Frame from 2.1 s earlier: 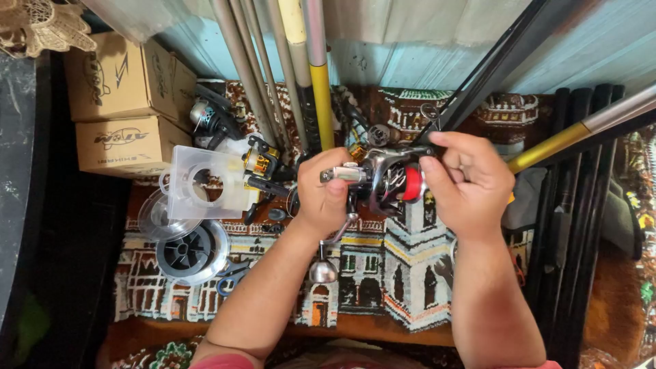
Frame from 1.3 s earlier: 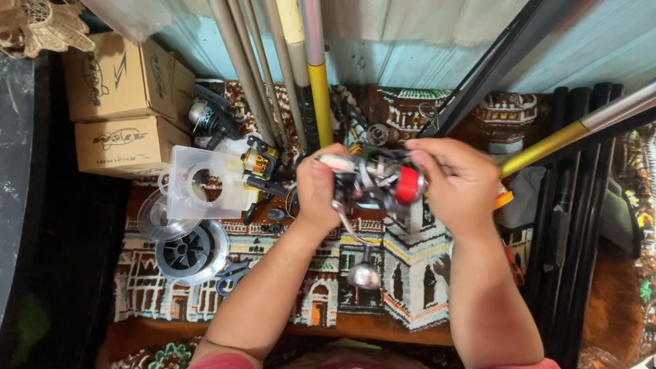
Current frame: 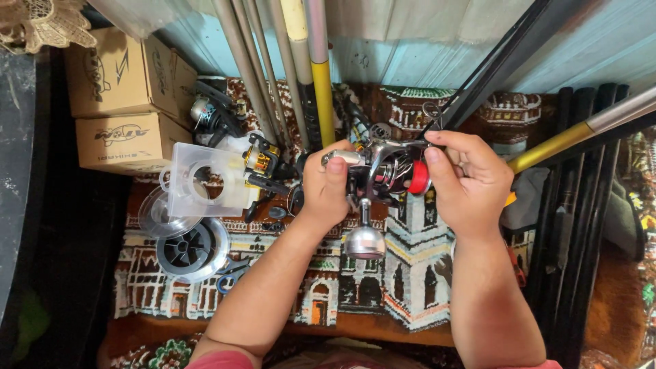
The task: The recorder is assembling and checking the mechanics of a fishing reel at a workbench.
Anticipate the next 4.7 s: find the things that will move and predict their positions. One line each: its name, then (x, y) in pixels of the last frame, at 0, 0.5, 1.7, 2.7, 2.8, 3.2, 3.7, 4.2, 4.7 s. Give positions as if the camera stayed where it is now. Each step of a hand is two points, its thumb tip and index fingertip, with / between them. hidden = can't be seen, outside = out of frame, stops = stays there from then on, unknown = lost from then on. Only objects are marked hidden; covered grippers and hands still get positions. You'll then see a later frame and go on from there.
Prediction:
silver spinning reel with red line: (385, 172) (353, 150) (389, 178) (379, 178) (373, 170) (357, 155) (350, 145) (354, 145) (386, 175)
left hand: (338, 156)/(356, 175) (291, 138)/(331, 143) (332, 154)/(358, 177) (311, 157)/(351, 170) (303, 159)/(339, 146) (288, 140)/(334, 147) (279, 140)/(330, 160) (284, 141)/(328, 145) (327, 148)/(353, 178)
right hand: (427, 149)/(426, 138) (373, 191)/(385, 184) (435, 147)/(427, 138) (430, 146)/(427, 133) (422, 156)/(424, 133) (400, 168)/(402, 130) (384, 181)/(392, 170) (388, 189)/(392, 179) (432, 144)/(432, 134)

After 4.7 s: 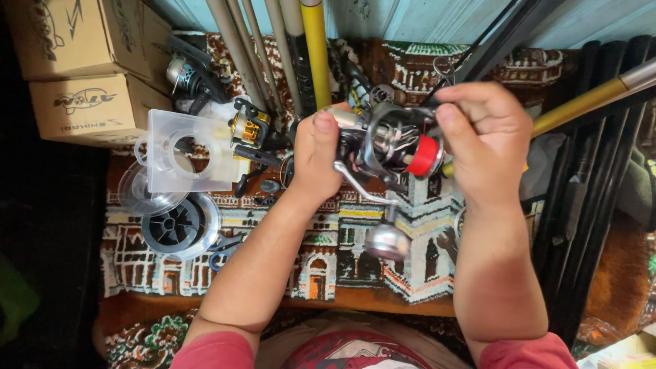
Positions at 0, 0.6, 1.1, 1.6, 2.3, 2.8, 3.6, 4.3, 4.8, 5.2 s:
silver spinning reel with red line: (387, 141) (366, 119) (356, 122) (381, 132) (364, 115) (380, 162) (331, 167) (335, 178) (356, 197) (347, 201)
left hand: (320, 110)/(350, 144) (294, 104)/(335, 129) (272, 113)/(325, 98) (328, 126)/(348, 143) (301, 103)/(346, 120) (321, 142)/(361, 171) (284, 164)/(330, 175) (288, 181)/(318, 200) (315, 197)/(335, 211) (296, 206)/(331, 223)
right hand: (439, 105)/(440, 93) (411, 131)/(425, 118) (403, 152)/(396, 146) (437, 124)/(448, 107) (417, 130)/(434, 108) (437, 132)/(424, 123) (358, 199)/(357, 199) (369, 205)/(372, 216) (394, 172)/(398, 183) (378, 226)/(372, 223)

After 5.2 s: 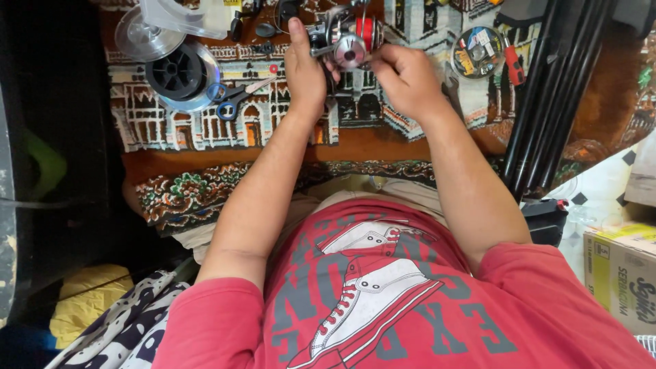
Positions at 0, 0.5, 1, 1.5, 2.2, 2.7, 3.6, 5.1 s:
silver spinning reel with red line: (343, 34) (355, 40) (345, 34) (347, 35) (344, 30) (359, 42) (350, 31) (358, 42)
left hand: (291, 29)/(329, 63) (306, 28)/(338, 59) (295, 31)/(315, 14) (295, 26)/(327, 58) (289, 24)/(330, 51) (302, 27)/(337, 54) (292, 26)/(331, 60) (314, 36)/(334, 50)
right hand: (377, 66)/(371, 69) (395, 7)/(390, 17) (374, 68)/(373, 65) (391, 14)/outside (375, 60)/(377, 50) (389, 37)/(378, 22) (373, 76)/(372, 66) (381, 67)/(383, 66)

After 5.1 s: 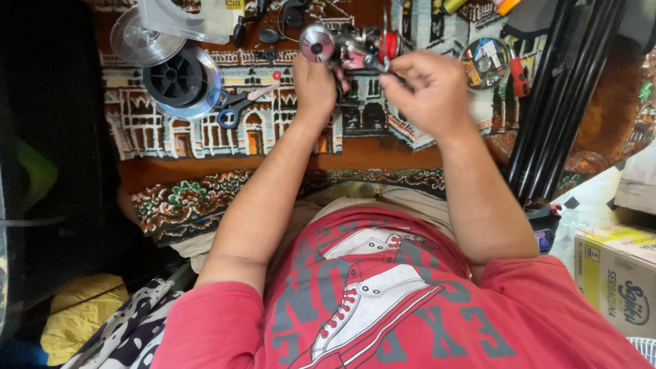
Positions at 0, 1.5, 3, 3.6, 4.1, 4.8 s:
silver spinning reel with red line: (364, 49) (359, 45) (361, 46) (353, 47) stops
left hand: (319, 42)/(338, 57) (310, 38)/(344, 67) (314, 33)/(347, 70) (298, 31)/(337, 65) stops
right hand: (387, 75)/(390, 75) (399, 27)/(402, 33) (403, 35)/(404, 32) (388, 82)/(383, 75) (383, 68)/(382, 76) (382, 71)/(387, 81)

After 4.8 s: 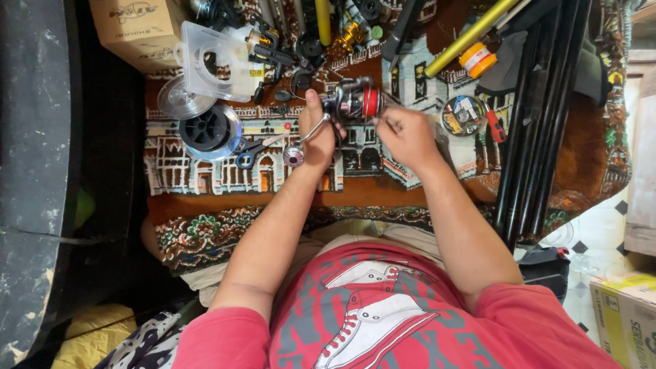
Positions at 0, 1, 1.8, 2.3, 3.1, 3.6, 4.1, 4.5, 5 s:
right hand: (375, 122)/(380, 130) (385, 99)/(388, 97) (382, 113)/(378, 76) (388, 84)/(392, 79) (386, 83)/(380, 74) (384, 101)/(389, 103) (369, 138)/(372, 129) (383, 86)/(374, 80) (387, 105)/(385, 107)

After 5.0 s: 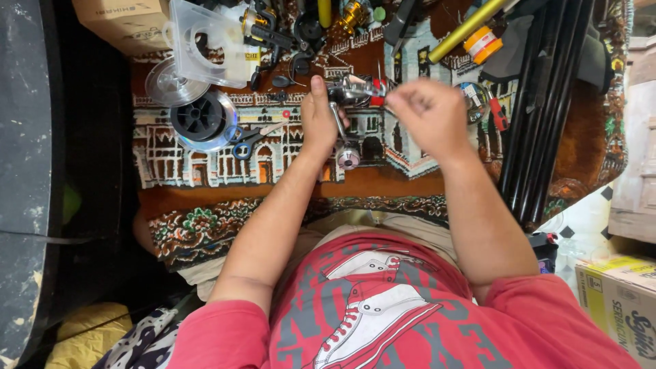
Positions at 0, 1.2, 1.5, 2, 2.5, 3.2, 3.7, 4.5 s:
right hand: (392, 92)/(390, 94) (612, 50)/(515, 45) (583, 41)/(564, 32) (432, 64)/(453, 24) (391, 79)/(389, 63) (461, 39)/(398, 58) (398, 75)/(414, 29) (386, 84)/(382, 60)

